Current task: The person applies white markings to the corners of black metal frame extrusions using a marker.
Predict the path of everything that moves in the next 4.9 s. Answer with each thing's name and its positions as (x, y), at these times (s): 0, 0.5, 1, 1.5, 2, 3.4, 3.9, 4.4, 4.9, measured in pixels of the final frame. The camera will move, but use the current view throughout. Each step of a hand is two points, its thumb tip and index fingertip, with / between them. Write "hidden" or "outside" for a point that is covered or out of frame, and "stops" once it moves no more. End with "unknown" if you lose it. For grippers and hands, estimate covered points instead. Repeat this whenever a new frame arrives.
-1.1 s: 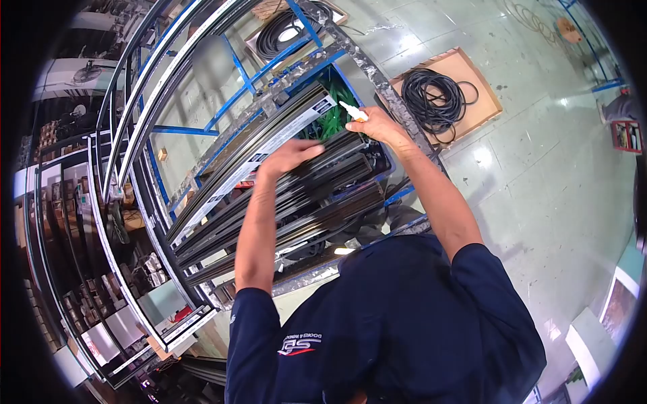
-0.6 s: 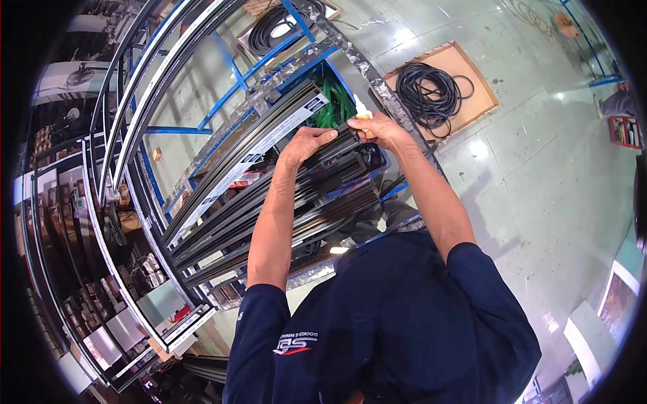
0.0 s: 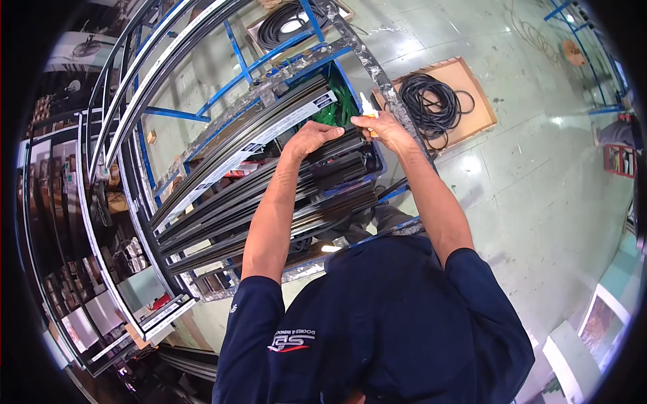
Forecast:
white marker bottle with yellow label: (369, 114) (365, 108) (364, 109) (365, 109) (386, 128) (375, 141) (387, 132) (397, 134) (399, 134)
left hand: (345, 131)/(339, 133) (333, 135)/(327, 136) (258, 176)/(252, 175) (342, 131)/(334, 131) (342, 131)/(334, 132) (349, 152)/(347, 143) (355, 150)/(352, 142) (356, 152)/(360, 146) (354, 141)/(357, 133)
right hand: (352, 119)/(360, 122) (347, 124)/(358, 122) (347, 125)/(359, 123) (347, 124)/(358, 124) (368, 138)/(371, 139) (362, 150)/(363, 140) (369, 142)/(371, 141) (380, 144)/(381, 142) (382, 142)/(382, 141)

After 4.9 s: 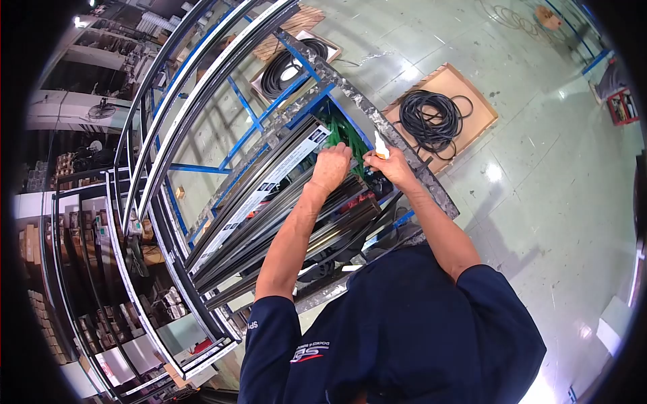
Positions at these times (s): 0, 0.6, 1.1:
white marker bottle with yellow label: (381, 147) (364, 148) (349, 173)
left hand: (346, 164)/(347, 156) (326, 179)/(323, 169) (283, 177)/(283, 169)
right hand: (367, 159)/(368, 158) (357, 158)/(362, 152) (346, 177)/(357, 178)

